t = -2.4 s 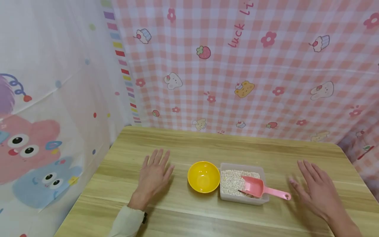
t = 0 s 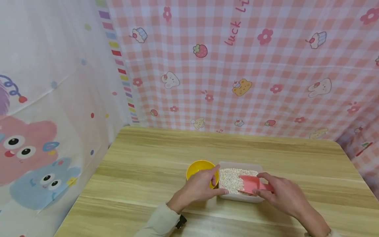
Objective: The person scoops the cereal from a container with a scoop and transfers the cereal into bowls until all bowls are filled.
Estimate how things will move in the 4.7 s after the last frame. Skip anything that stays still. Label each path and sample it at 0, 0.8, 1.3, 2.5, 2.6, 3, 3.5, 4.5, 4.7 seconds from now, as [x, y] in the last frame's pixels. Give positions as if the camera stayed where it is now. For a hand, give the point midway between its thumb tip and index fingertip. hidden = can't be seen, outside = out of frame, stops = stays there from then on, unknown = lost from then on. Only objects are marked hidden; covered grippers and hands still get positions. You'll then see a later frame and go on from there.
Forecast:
pink plastic scoop: [256, 185] [249, 182] [247, 182] [245, 180] [245, 180] [244, 179] [244, 179] [246, 177] [246, 176]
left hand: [221, 175] [222, 176] [222, 176] [222, 176] [221, 176] [221, 176] [220, 174] [197, 172] [197, 172]
right hand: [251, 181] [244, 179] [240, 179] [241, 178] [241, 178] [240, 178] [239, 178] [243, 176] [243, 175]

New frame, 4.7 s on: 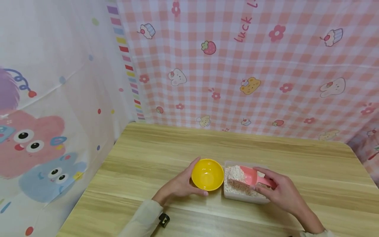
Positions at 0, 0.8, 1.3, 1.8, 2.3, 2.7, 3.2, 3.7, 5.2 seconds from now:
pink plastic scoop: [252, 176] [252, 174] [245, 168] [229, 168] [225, 168] [220, 168] [220, 165] [239, 164] [268, 181]
right hand: [249, 176] [249, 173] [242, 168] [227, 166] [220, 167] [216, 167] [219, 165] [234, 164] [263, 180]

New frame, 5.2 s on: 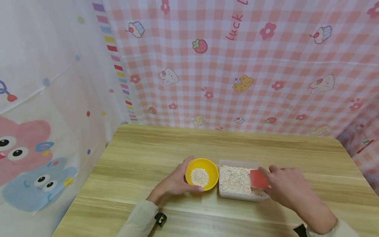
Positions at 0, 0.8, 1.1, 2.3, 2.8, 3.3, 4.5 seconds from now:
pink plastic scoop: [262, 178] [261, 179] [260, 179] [251, 180] stops
left hand: [197, 168] [219, 172] [221, 173] stops
right hand: [257, 178] [254, 178] [254, 178] [245, 178] stops

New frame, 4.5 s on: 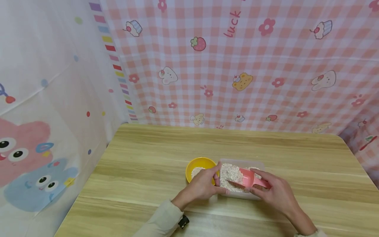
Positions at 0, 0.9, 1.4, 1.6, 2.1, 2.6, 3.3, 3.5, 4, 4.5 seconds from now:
pink plastic scoop: [249, 178] [249, 178] [250, 177] [250, 177] [250, 176] [251, 176] [252, 175] [252, 174] [252, 172] [248, 168]
left hand: [222, 172] [222, 172] [217, 170] [208, 167] [195, 165] [196, 169] [199, 169] stops
right hand: [246, 177] [246, 177] [246, 176] [246, 176] [246, 175] [247, 175] [248, 174] [248, 174] [249, 172] [246, 169]

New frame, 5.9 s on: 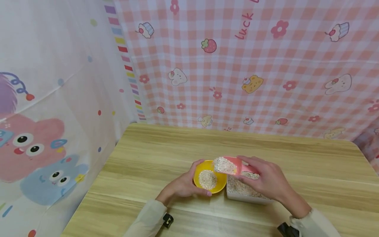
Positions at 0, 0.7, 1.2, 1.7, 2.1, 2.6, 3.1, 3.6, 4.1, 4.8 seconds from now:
pink plastic scoop: [236, 167] [235, 168] [234, 168] [230, 167] [229, 167] [226, 169] [227, 168] [246, 169] [270, 180] [271, 186]
right hand: [234, 166] [232, 167] [229, 166] [226, 166] [223, 166] [224, 167] [226, 167] [242, 169] [263, 180] [264, 185]

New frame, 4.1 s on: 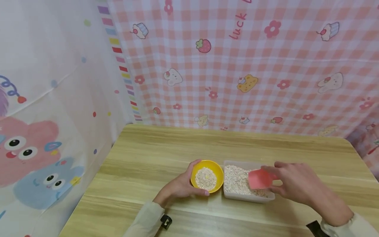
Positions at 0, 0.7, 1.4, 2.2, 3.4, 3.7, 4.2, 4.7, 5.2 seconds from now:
pink plastic scoop: [266, 178] [267, 184] [263, 185] [259, 184] [253, 182] stops
left hand: [203, 172] [203, 172] [211, 163] [226, 173] unknown
right hand: [259, 178] [260, 183] [256, 184] [253, 183] [246, 180] [245, 179] [247, 180] [250, 180] [251, 179]

